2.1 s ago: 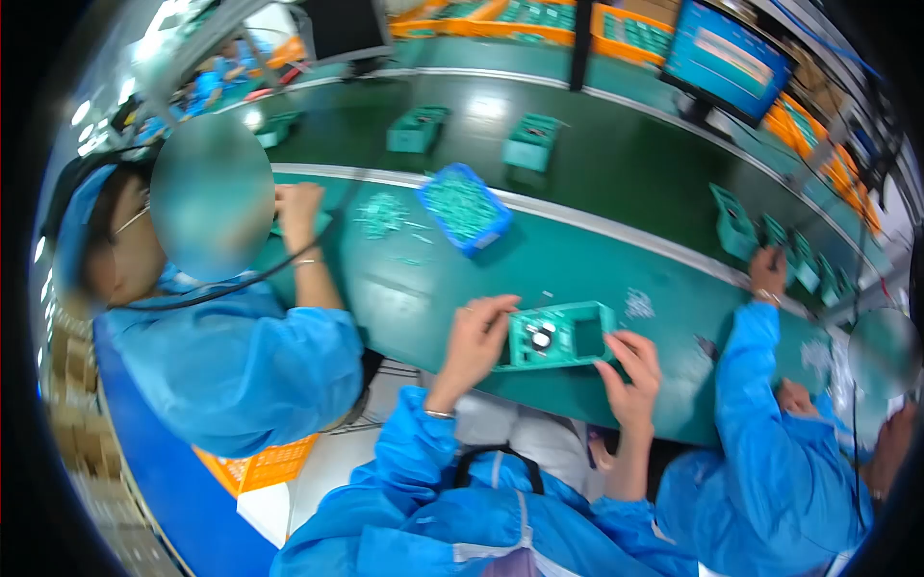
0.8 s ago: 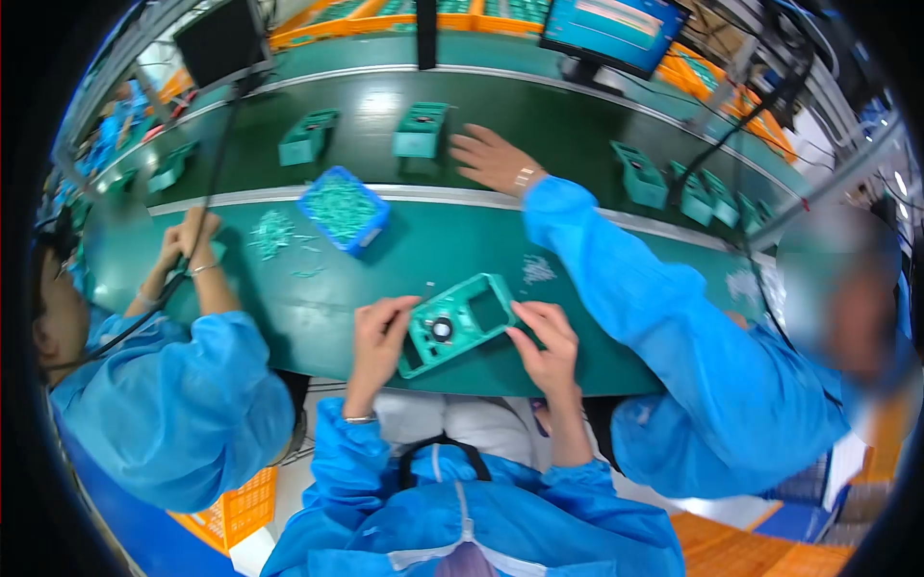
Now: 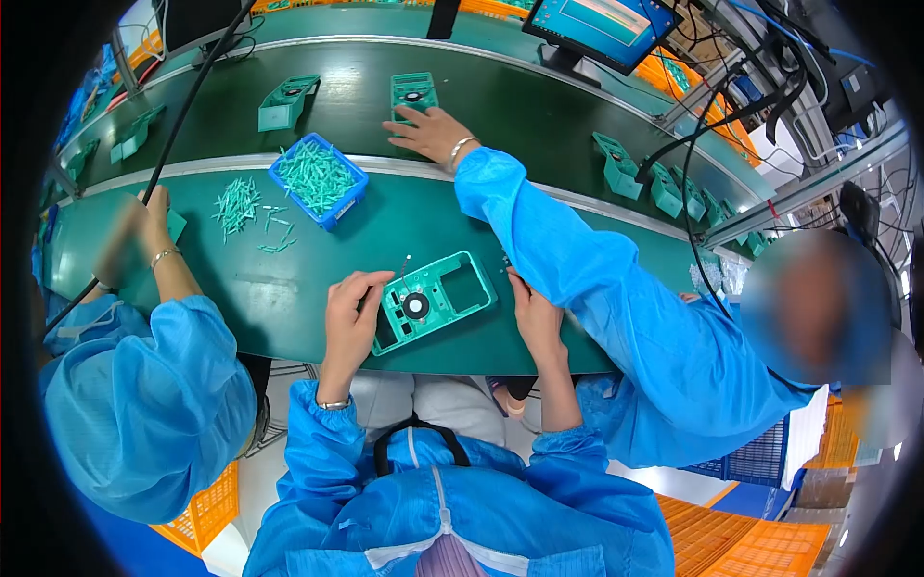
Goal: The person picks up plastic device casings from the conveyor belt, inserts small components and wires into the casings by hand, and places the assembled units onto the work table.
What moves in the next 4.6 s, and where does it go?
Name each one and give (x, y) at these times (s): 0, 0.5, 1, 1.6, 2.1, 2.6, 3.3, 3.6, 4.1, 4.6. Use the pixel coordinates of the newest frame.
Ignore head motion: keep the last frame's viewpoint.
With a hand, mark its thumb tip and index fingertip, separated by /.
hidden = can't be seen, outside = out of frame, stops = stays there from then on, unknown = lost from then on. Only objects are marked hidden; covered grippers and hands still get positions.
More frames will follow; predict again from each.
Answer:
right hand: (513, 275)/(515, 269) (509, 277)/(507, 271) (504, 276)/(504, 273) (471, 283)/(470, 284) (421, 283)/(421, 282) (420, 306)/(420, 301) (534, 278)/(532, 272) (515, 262)/(515, 258) (505, 262)/(508, 261) (501, 267)/(502, 265)

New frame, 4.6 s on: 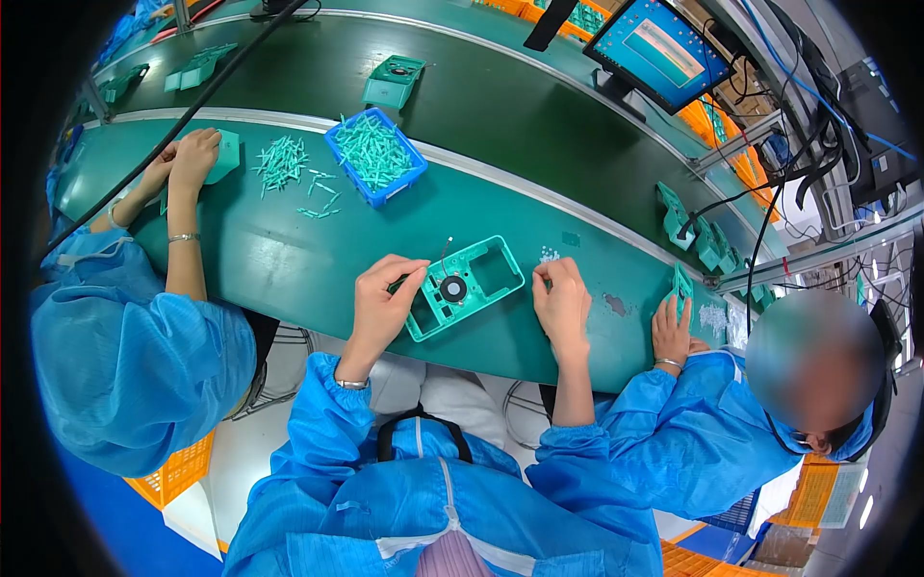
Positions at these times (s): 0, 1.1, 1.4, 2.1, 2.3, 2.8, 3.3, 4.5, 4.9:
right hand: (539, 277)/(541, 276) (537, 281)/(539, 277) (542, 278)/(544, 275) (536, 282)/(538, 278) (539, 283)/(540, 281) (552, 284)/(556, 285) (556, 285)/(561, 285) stops

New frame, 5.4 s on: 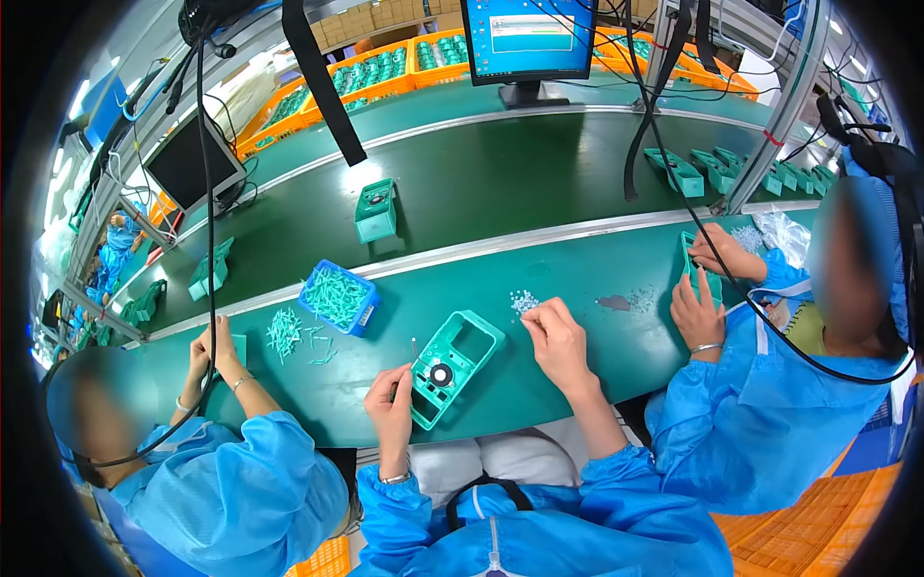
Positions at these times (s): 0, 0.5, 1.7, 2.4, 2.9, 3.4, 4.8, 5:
left hand: (408, 376)/(410, 367) (408, 377)/(410, 369) (404, 385)/(398, 370) (468, 414)/(429, 371) (401, 402)/(389, 356) (416, 396)/(413, 382) (445, 415)/(402, 356) (446, 415)/(403, 357)
right hand: (528, 320)/(531, 319) (526, 322)/(530, 321) (537, 310)/(538, 311) (534, 316)/(535, 315) (529, 318)/(530, 317) (528, 321)/(529, 321) (476, 344)/(478, 343) (476, 343)/(478, 343)

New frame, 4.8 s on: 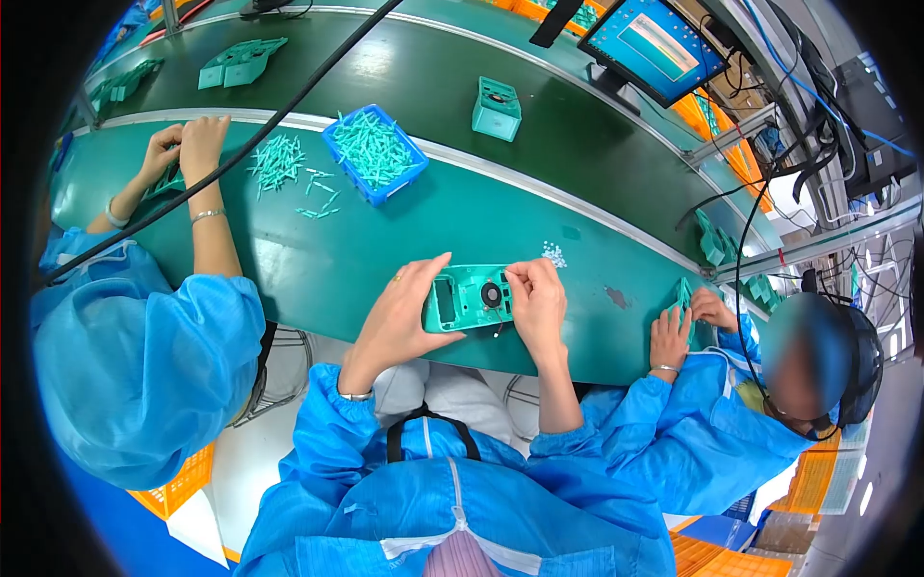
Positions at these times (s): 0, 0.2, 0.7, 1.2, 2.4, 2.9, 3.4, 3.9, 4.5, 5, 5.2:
green plastic casing with black speaker: (479, 296) (477, 296) (477, 294) (477, 294) (507, 296) (507, 294) (503, 295) (497, 289) (497, 299) (500, 312) (491, 304)
left hand: (456, 334)/(450, 254) (457, 335)/(450, 255) (455, 335)/(448, 256) (456, 332)/(449, 255) (456, 332)/(452, 255) (452, 330)/(455, 252) (447, 330)/(460, 277) (447, 323)/(445, 296) (435, 324)/(445, 321) (446, 337)/(441, 316) (447, 336)/(436, 314)
right hand: (510, 275)/(513, 275) (510, 274)/(512, 274) (507, 275)/(509, 275) (513, 285)/(509, 275) (585, 322)/(586, 312) (565, 328)/(570, 324) (551, 335)/(560, 331) (551, 334)/(561, 330) (552, 334)/(562, 326) (512, 341)/(554, 263) (510, 338)/(532, 263)

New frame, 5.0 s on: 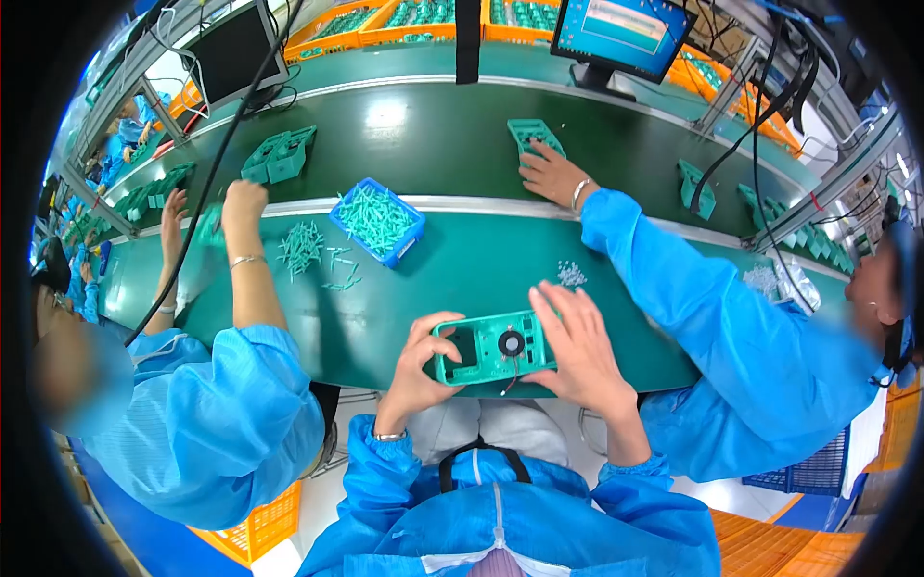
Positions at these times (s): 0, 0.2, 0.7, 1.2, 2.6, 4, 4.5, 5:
green plastic casing with black speaker: (498, 346) (490, 340) (529, 190) (528, 156) (561, 162) stops
green plastic casing with black speaker: hidden hidden hidden hidden (346, 270) (346, 270) (383, 310) (543, 326)
left hand: (470, 375)/(456, 358) (468, 374)/(450, 356) (518, 245)/(483, 227) (549, 192)/(522, 167) (533, 237)/(530, 230) (584, 314)/(584, 306) (582, 305)/(578, 297) (506, 224)/(505, 216)
right hand: (531, 369)/(542, 287) (528, 367)/(525, 291) (586, 357)/(610, 323) (577, 369)/(596, 344) (812, 345)/(819, 298) (442, 309)/(437, 204) (442, 319)/(409, 264) (561, 376)/(607, 315)

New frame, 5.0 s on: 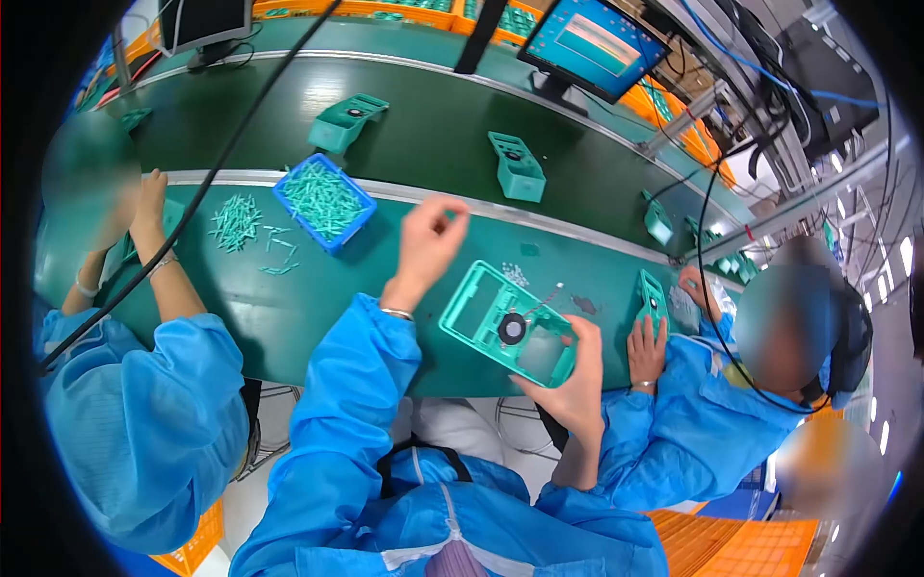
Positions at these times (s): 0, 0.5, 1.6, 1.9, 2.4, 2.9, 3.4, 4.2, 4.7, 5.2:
green plastic casing with black speaker: (510, 326) (476, 321) (470, 324) (462, 323) (437, 327) (432, 331) (420, 332) (438, 327) (447, 328) (447, 328)
small green plastic pin: hidden hidden hidden hidden hidden hidden hidden (469, 252) (465, 287) (465, 291)
left hand: (463, 220)/(463, 212) (455, 233)/(451, 223) (463, 307)/(464, 297) (458, 305)/(463, 296) (431, 311)/(436, 298) (433, 316)/(436, 300) (434, 316)/(444, 296) (449, 317)/(456, 276) (455, 295)/(459, 285) (455, 299)/(459, 288)
right hand: (517, 375)/(565, 317) (476, 366)/(522, 313) (476, 365)/(533, 306) (485, 364)/(529, 308) (508, 346)/(528, 312) (360, 202)/(356, 195) (343, 192)/(350, 190) (483, 256)/(486, 252) (468, 297)/(474, 291) (471, 297)/(476, 292)

